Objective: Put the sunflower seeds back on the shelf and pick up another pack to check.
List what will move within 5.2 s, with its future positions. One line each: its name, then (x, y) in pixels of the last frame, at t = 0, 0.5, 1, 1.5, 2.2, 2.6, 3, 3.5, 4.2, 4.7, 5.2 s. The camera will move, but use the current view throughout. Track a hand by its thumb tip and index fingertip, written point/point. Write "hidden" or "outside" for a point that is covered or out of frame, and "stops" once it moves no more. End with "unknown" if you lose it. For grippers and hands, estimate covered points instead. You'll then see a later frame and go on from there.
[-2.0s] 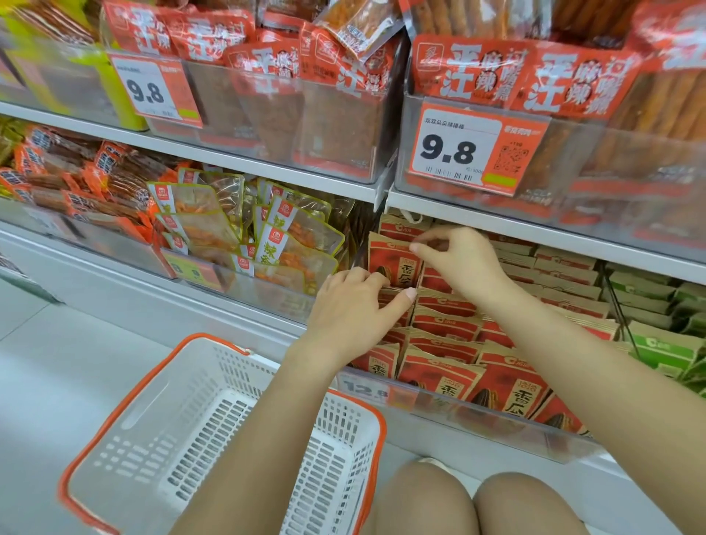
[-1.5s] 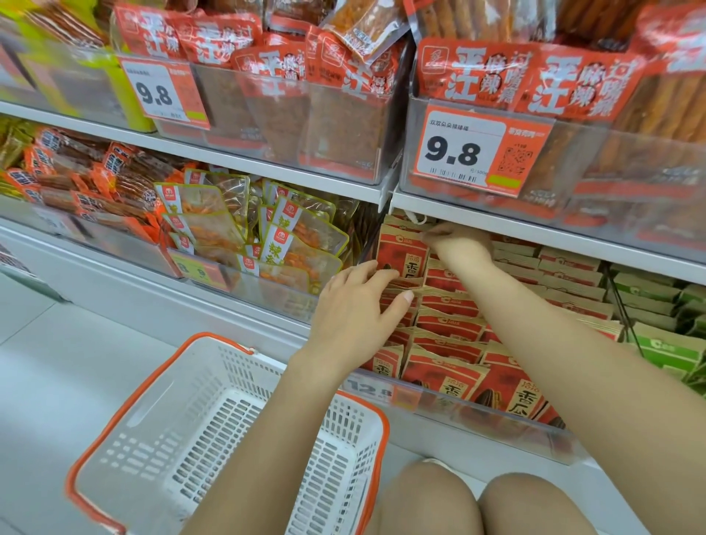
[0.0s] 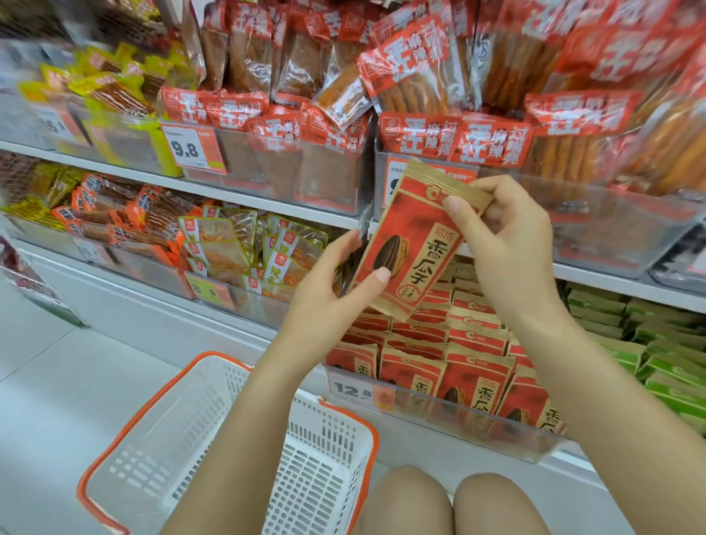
red and tan sunflower seed pack: (419, 240) (402, 301) (419, 373) (417, 386) (402, 384) (390, 376) (388, 370) (349, 322) (357, 346) (384, 357) (385, 355)
left hand: (389, 269)/(365, 231) (385, 310)/(390, 300) (384, 369)/(409, 365) (383, 387)/(402, 379) (440, 426)/(419, 370) (411, 410)/(396, 356) (392, 403)/(393, 348) (364, 336)/(365, 319) (348, 341)/(377, 341) (344, 366)/(371, 353) (358, 372)/(375, 355)
right hand: (448, 193)/(453, 199) (426, 305)/(407, 298) (458, 382)/(434, 366) (453, 403)/(432, 377) (431, 380)/(411, 373) (404, 311)/(397, 312) (405, 311)/(394, 310) (384, 348)/(374, 348) (400, 366)/(390, 351) (413, 361)/(400, 347) (417, 354)/(405, 347)

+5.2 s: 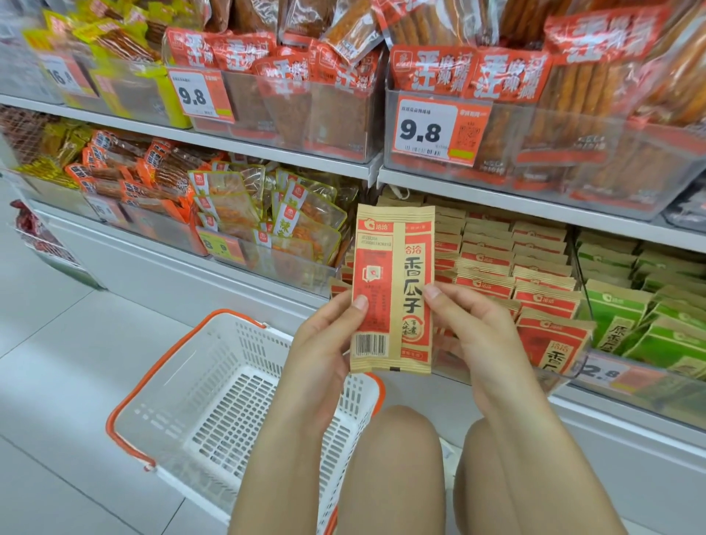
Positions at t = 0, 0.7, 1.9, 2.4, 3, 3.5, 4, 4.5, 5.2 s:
red and tan sunflower seed pack: (393, 289) (401, 292) (366, 248) (317, 264) (401, 323) (410, 119) (362, 135) (365, 198) (372, 195)
left hand: (366, 304)/(383, 292) (416, 356)/(387, 287) (382, 276)/(382, 264) (370, 278)/(380, 283) (398, 357)/(406, 320) (361, 250)/(356, 235) (378, 255)/(372, 250) (377, 254)/(373, 252) (379, 253)/(375, 240)
right hand: (425, 287)/(413, 282) (414, 277)/(413, 280) (394, 308)/(394, 299) (378, 320)/(371, 312) (433, 304)/(428, 289) (475, 152)/(463, 170) (410, 185)/(403, 191) (384, 222)/(388, 227) (399, 213)/(405, 219)

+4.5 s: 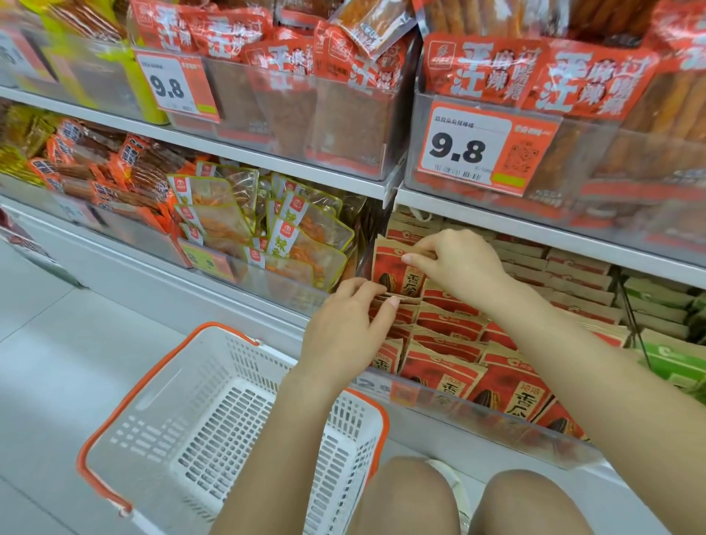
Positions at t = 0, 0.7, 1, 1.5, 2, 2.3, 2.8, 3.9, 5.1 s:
red and tan sunflower seed pack: hidden hidden (395, 287) (394, 283) (441, 233) (454, 268) (447, 345) (472, 380) (478, 403)
left hand: (393, 294)/(386, 284) (395, 293)/(388, 271) (389, 296)/(386, 280) (388, 300)/(385, 283) (380, 264)/(364, 229) (421, 298)/(407, 268) (441, 365)/(419, 346) (421, 381)/(452, 384) (498, 425)/(460, 348)
right hand: (401, 251)/(404, 254) (417, 235)/(423, 241) (415, 245)/(419, 229) (401, 272)/(406, 273) (467, 195)/(467, 194) (493, 188)/(489, 190) (494, 373)/(463, 356) (507, 434)/(475, 369) (514, 329)/(503, 325)

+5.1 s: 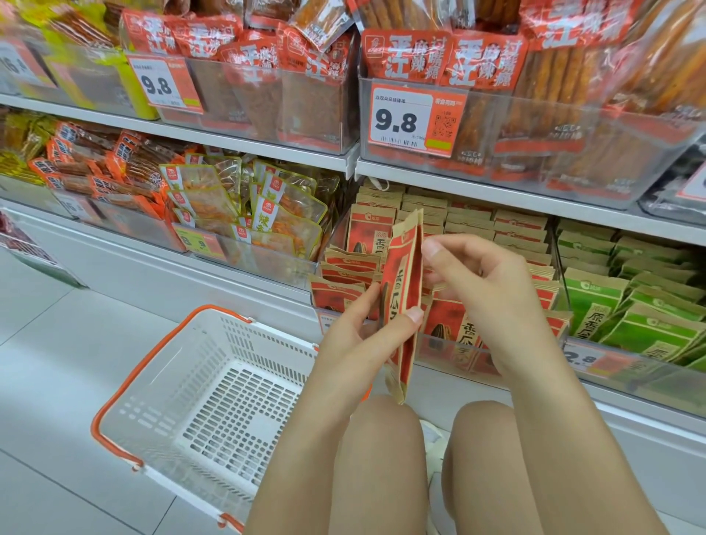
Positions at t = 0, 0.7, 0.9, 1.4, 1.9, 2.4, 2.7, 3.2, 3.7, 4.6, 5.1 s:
red and tan sunflower seed pack: (403, 298) (406, 296) (389, 291) (346, 271) (352, 276) (383, 304) (390, 301) (396, 298) (396, 296) (400, 315) (415, 323)
left hand: (419, 315)/(401, 274) (408, 311)/(411, 282) (411, 301)/(400, 282) (360, 279)/(362, 272) (358, 282)/(364, 271) (349, 292)/(390, 289) (345, 297)/(385, 296) (374, 305)/(392, 294) (373, 305)/(388, 288) (418, 356)/(402, 298) (422, 370)/(418, 302)
right hand: (425, 242)/(417, 240) (422, 231)/(406, 235) (425, 240)/(402, 250) (385, 329)/(382, 326) (388, 325)/(377, 327) (417, 308)/(400, 298) (424, 312)/(411, 295) (430, 308)/(422, 286) (431, 299)/(415, 282) (428, 282)/(419, 280) (438, 264)/(428, 269)

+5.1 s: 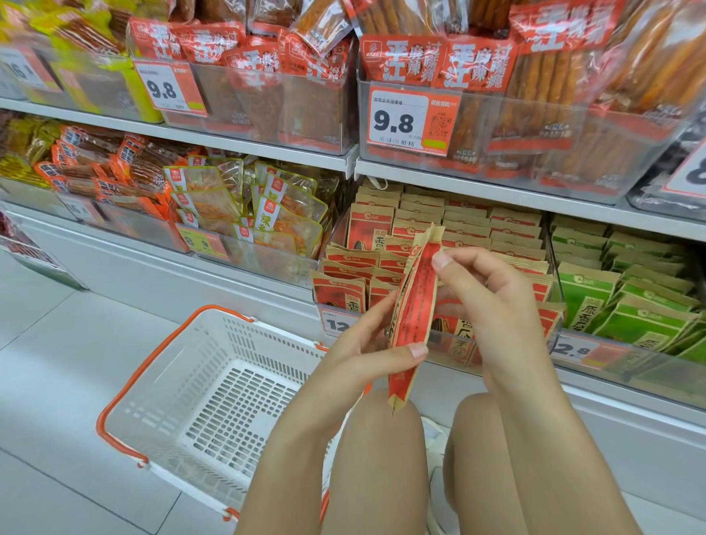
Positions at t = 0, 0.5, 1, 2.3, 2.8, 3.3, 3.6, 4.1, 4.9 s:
red and tan sunflower seed pack: (414, 312) (407, 307) (341, 276) (417, 316) (406, 271) (385, 175) (375, 214) (371, 238) (366, 236)
left hand: (421, 357)/(417, 294) (418, 324)/(414, 289) (371, 287)/(364, 276) (398, 312)/(417, 304) (381, 263)/(401, 250) (352, 241)/(357, 237) (350, 248)/(356, 246) (350, 248)/(358, 243) (346, 254)/(353, 252)
right hand: (435, 256)/(426, 260) (430, 263)/(420, 264) (386, 344)/(382, 345) (438, 301)/(427, 298) (427, 215)/(430, 226) (414, 138)/(403, 149) (392, 183)/(385, 192) (381, 206)/(380, 210) (350, 245)/(356, 234)

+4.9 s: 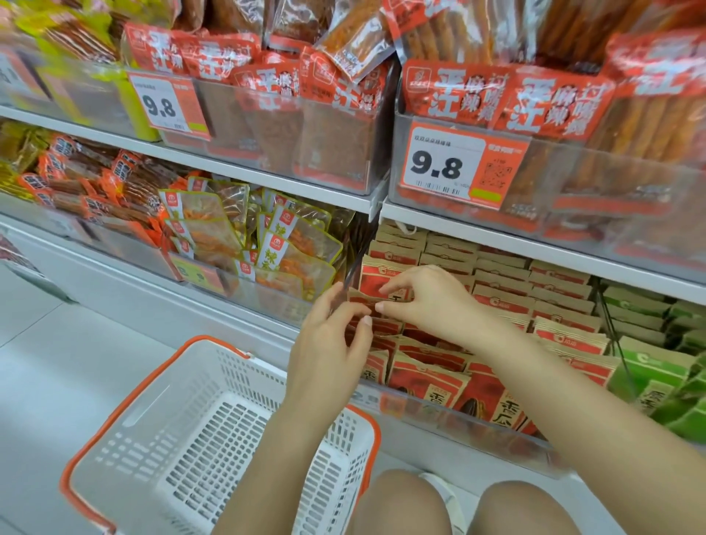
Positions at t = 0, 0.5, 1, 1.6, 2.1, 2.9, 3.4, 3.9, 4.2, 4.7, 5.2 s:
red and tan sunflower seed pack: (372, 304) (377, 302) (430, 237) (459, 347) (466, 381) (467, 377) (466, 373) (466, 399) (484, 387) (471, 389) (386, 320)
left hand: (366, 315)/(373, 310) (367, 318)/(370, 312) (384, 273)/(356, 237) (448, 393)/(441, 367) (446, 417)/(450, 399) (511, 473)/(471, 367) (486, 431)/(469, 370) (472, 457)/(448, 366) (511, 440)/(460, 341) (471, 411)/(460, 351) (417, 332)/(356, 294)
right hand: (370, 301)/(375, 285) (379, 283)/(381, 286) (456, 183)/(449, 188) (505, 295)/(484, 296) (503, 411)/(487, 386) (490, 395)/(480, 367) (478, 392)/(471, 383) (497, 320)/(487, 317) (515, 306)/(498, 318) (505, 304)/(485, 310) (471, 418)/(457, 409)

